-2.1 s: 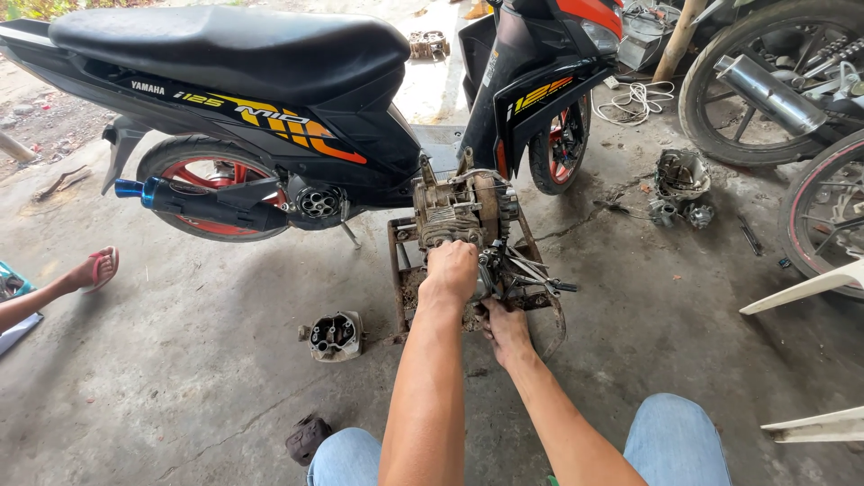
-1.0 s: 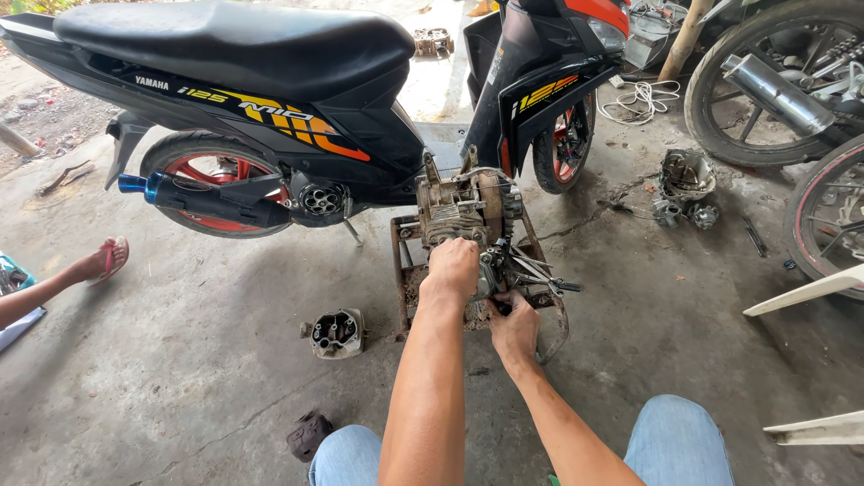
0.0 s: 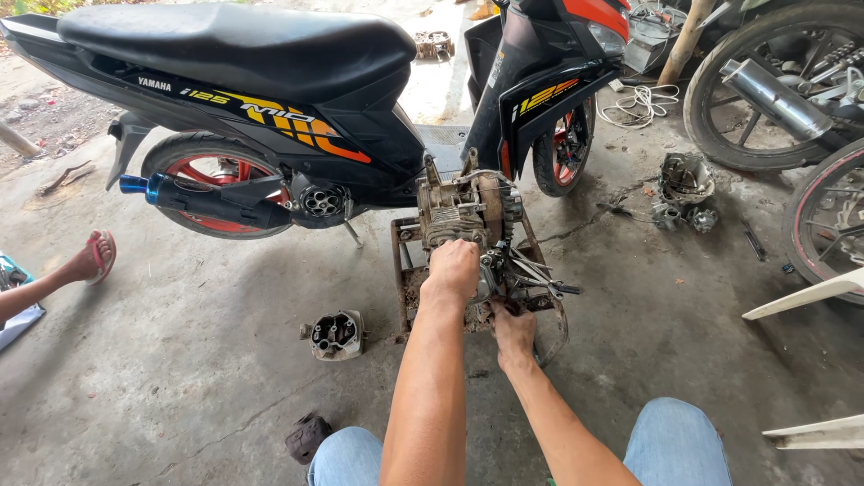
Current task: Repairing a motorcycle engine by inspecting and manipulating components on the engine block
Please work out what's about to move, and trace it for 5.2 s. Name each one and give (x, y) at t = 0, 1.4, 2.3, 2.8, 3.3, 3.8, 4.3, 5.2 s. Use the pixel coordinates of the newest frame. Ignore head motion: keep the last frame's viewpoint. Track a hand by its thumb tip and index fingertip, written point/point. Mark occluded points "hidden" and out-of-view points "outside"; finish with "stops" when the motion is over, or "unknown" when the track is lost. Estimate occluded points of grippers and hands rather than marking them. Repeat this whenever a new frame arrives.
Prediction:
left hand: (470, 287)/(465, 270) (472, 286)/(469, 270) (451, 302)/(468, 255) (453, 301)/(472, 252) stops
right hand: (495, 296)/(489, 306) (485, 306)/(498, 310) (496, 299)/(484, 321) (503, 295)/(487, 312) (507, 303)/(498, 317) (503, 294)/(492, 323) (499, 296)/(486, 310) (493, 296)/(488, 307)

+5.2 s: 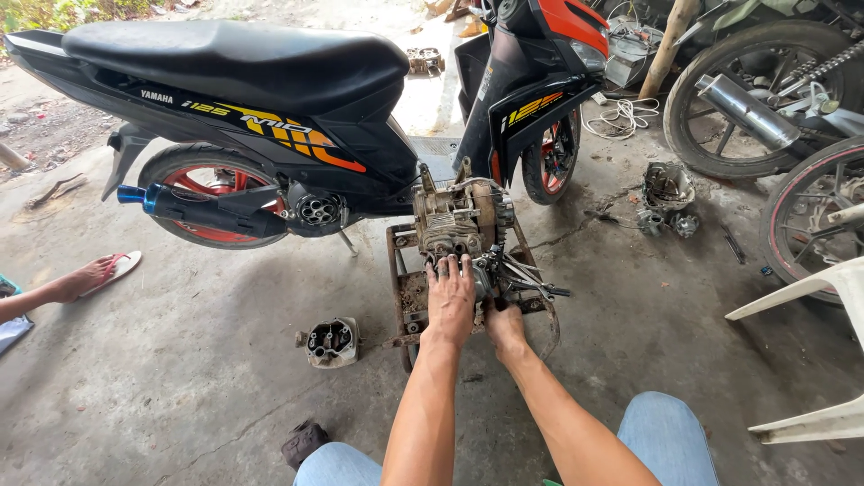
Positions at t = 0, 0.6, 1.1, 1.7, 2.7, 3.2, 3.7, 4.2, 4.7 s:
small dark metal bolt: hidden hidden (514, 351) (475, 357) (444, 314) stops
left hand: (454, 300)/(464, 256) (450, 307)/(463, 257) (505, 367)/(491, 340) (480, 363)/(471, 347) (452, 314)/(442, 312) (448, 315)/(441, 309) stops
right hand: (487, 298)/(482, 309) (483, 303)/(482, 309) (512, 353)/(506, 341) (474, 344)/(476, 317) (452, 267)/(459, 276) stops

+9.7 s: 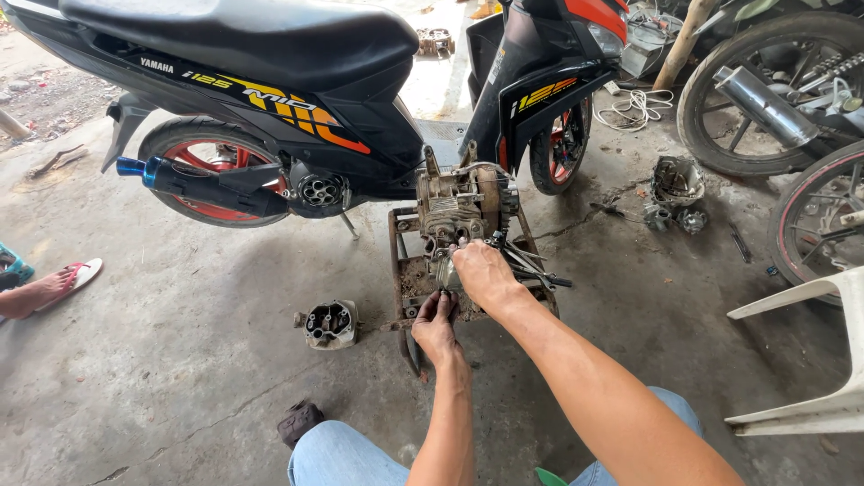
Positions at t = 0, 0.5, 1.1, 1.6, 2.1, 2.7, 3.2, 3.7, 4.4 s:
right hand: (461, 256)/(463, 259) (460, 258)/(457, 258) (460, 259)/(457, 259) (457, 258)/(457, 258) (452, 257)/(455, 257) (457, 259)/(457, 258) (460, 262)/(457, 258) (471, 266)/(456, 259) (471, 281)/(455, 258)

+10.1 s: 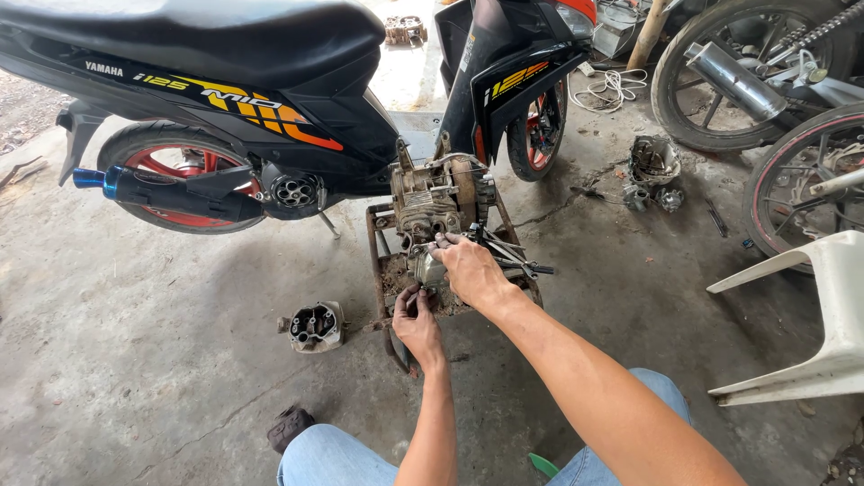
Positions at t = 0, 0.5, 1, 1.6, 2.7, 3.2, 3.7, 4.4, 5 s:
right hand: (454, 274)/(438, 256) (452, 274)/(438, 257) (452, 274)/(437, 257) (451, 275)/(436, 257) (449, 276)/(433, 256) (451, 276)/(435, 256) (450, 276)/(435, 256) (446, 290)/(444, 271) (429, 293)/(432, 298)

